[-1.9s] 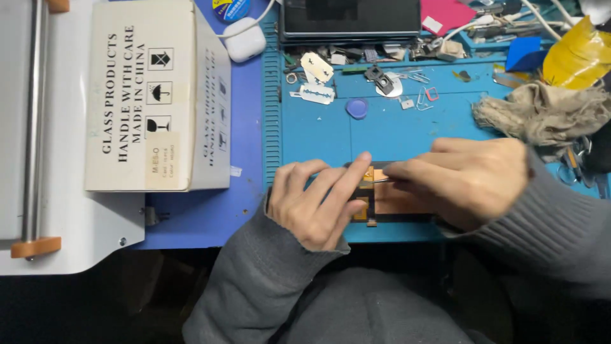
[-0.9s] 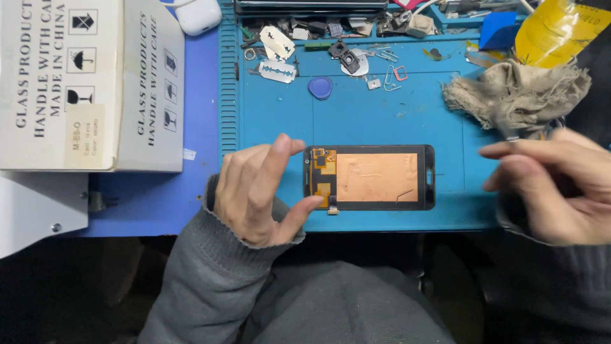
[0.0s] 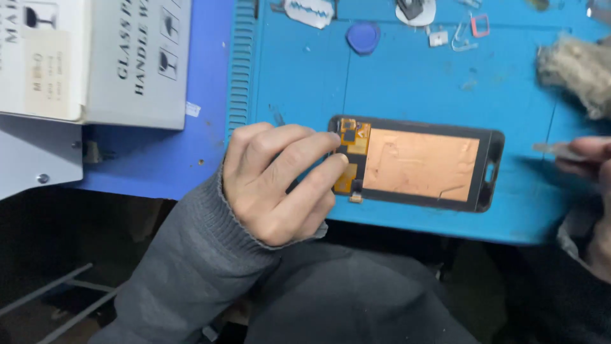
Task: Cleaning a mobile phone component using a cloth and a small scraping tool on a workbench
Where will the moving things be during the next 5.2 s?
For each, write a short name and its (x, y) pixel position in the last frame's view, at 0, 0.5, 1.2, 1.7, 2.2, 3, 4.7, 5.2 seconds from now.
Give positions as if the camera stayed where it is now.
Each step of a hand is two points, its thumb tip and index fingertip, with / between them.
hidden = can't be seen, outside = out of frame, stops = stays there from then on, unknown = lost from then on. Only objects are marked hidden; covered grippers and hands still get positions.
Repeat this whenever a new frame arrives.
phone display panel with copper backing: (416, 164) (416, 164) (416, 164) (416, 164) (416, 164) (397, 160) (385, 152) (378, 151)
metal scraping tool: (578, 155) (515, 265) (462, 264) (467, 265) (471, 266) (476, 223) (536, 210) (502, 238)
left hand: (319, 175)/(338, 156) (364, 198)/(378, 193) (367, 202)/(386, 188) (367, 201)/(388, 186) (374, 199)/(388, 187) (380, 207)/(393, 194) (399, 204)/(403, 183) (378, 205)/(398, 183)
right hand: outside/(580, 147) (479, 260)/(477, 222) (452, 284)/(437, 223) (464, 266)/(441, 220) (469, 254)/(448, 221) (424, 196)/(430, 177) (497, 279)/(533, 204) (499, 239)/(514, 228)

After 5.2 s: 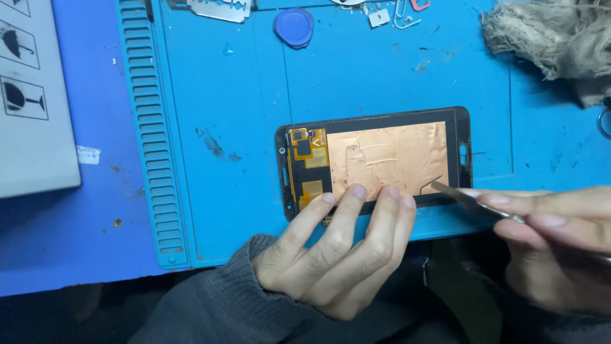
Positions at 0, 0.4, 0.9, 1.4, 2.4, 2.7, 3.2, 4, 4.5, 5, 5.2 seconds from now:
metal scraping tool: (520, 220) (506, 241) (499, 250) (499, 245) (495, 251) (494, 251) (490, 247) (486, 250) (488, 248) (489, 246) (488, 241)
left hand: (400, 245)/(411, 200) (400, 239)/(407, 201) (398, 242)/(409, 200) (396, 233)/(409, 200) (397, 239)/(408, 200) (401, 237)/(410, 202) (397, 233)/(408, 200) (401, 236)/(407, 202) (400, 236)/(409, 202) (400, 239)/(410, 201) (396, 246)/(408, 203)
right hand: (516, 220)/(533, 206) (514, 254)/(468, 210) (503, 251)/(456, 213) (508, 246)/(458, 207) (504, 254)/(452, 216) (503, 253)/(452, 214) (497, 251)/(450, 213) (493, 252)/(444, 214) (495, 250)/(447, 214) (495, 247)/(450, 213) (496, 249)/(448, 209)

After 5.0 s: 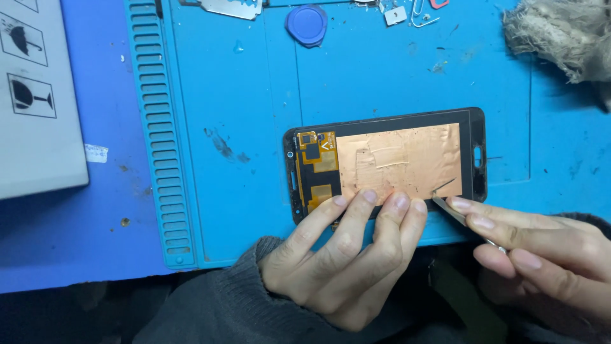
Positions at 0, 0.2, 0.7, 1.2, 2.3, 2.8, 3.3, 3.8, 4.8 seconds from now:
metal scraping tool: (505, 251) (504, 247) (504, 253) (503, 253) (507, 250) (562, 193) (469, 236) (476, 208) (517, 220)
left hand: (413, 247)/(424, 206) (408, 254)/(421, 209) (409, 248)/(423, 209) (414, 247)/(424, 210) (412, 262)/(427, 216) (410, 244)/(421, 219) (413, 245)/(417, 224) (404, 264)/(422, 221) (414, 243)/(418, 225)
right hand: (512, 253)/(465, 215) (513, 255)/(463, 212) (508, 255)/(460, 212) (510, 257)/(463, 211) (508, 254)/(470, 209) (537, 178)/(507, 156) (476, 233)/(451, 186) (470, 211)/(461, 167) (498, 198)/(491, 173)

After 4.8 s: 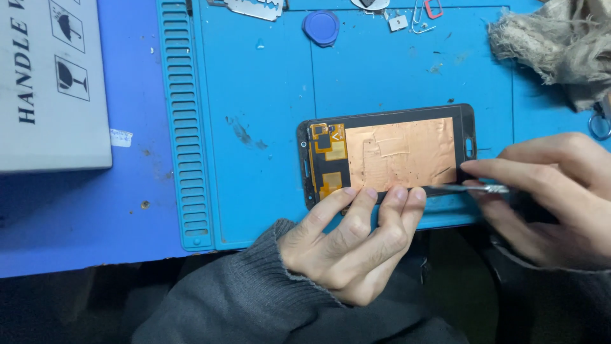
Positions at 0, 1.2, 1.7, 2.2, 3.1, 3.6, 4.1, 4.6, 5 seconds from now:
phone display panel with copper backing: (388, 157) (388, 157) (388, 157) (388, 157) (388, 157) (388, 157) (414, 134) (402, 148) (402, 140)
metal scraping tool: (501, 189) (557, 75) stops
frayed beige cloth: (556, 46) hidden hidden outside (428, 332) (481, 314) (552, 154) (495, 174) (477, 160)
left hand: (418, 208)/(420, 194) outside outside/(493, 288) (457, 318)/(474, 279) (408, 272)/(405, 295) (489, 246)/(462, 227) (426, 186)/(426, 108) (417, 194)/(417, 126) (431, 198)/(427, 174)

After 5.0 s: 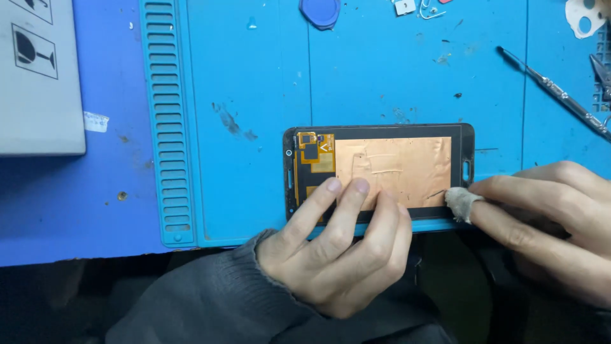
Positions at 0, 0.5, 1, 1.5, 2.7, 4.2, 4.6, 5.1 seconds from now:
frayed beige cloth: (462, 204) (436, 206) (467, 205) (470, 197) (430, 207) (468, 200) (446, 208) (447, 207)
left hand: (402, 248)/(404, 212) (397, 257)/(409, 204) (395, 258)/(411, 209) (397, 252)/(412, 205) (396, 249)/(409, 208) (405, 252)/(416, 213) (405, 253)/(417, 216) (402, 260)/(415, 215)
right hand: (495, 240)/(458, 189) (484, 238)/(434, 196) (506, 233)/(463, 190) (504, 225)/(462, 178) (481, 232)/(434, 200) (516, 226)/(471, 189) (491, 234)/(445, 199) (495, 233)/(441, 196)

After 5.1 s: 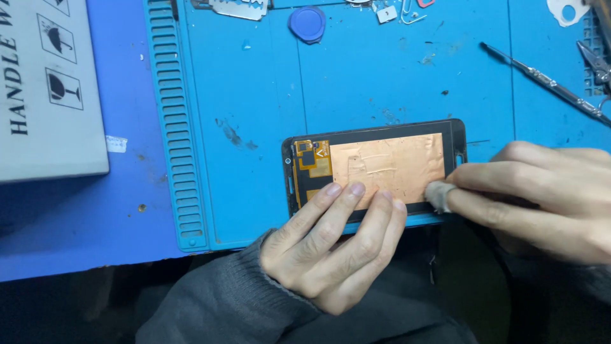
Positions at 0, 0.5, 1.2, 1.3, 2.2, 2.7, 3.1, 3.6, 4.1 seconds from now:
frayed beige cloth: (439, 196) (442, 198) (461, 185) (439, 197) (458, 183) (456, 188) (442, 195) (454, 191) (459, 190)
left hand: (389, 245)/(402, 204) (392, 241)/(404, 205) (389, 239)/(403, 201) (391, 237)/(400, 203) (393, 233)/(401, 201) (390, 235)/(398, 203) (393, 234)/(399, 201) (391, 233)/(399, 203) (389, 238)/(401, 203)
right hand: (489, 217)/(431, 186) (489, 220)/(436, 188) (486, 195)/(461, 182) (487, 218)/(434, 184) (464, 206)/(436, 183) (467, 193)/(453, 193) (466, 204)/(439, 177) (464, 198)/(447, 192) (469, 192)/(449, 197)

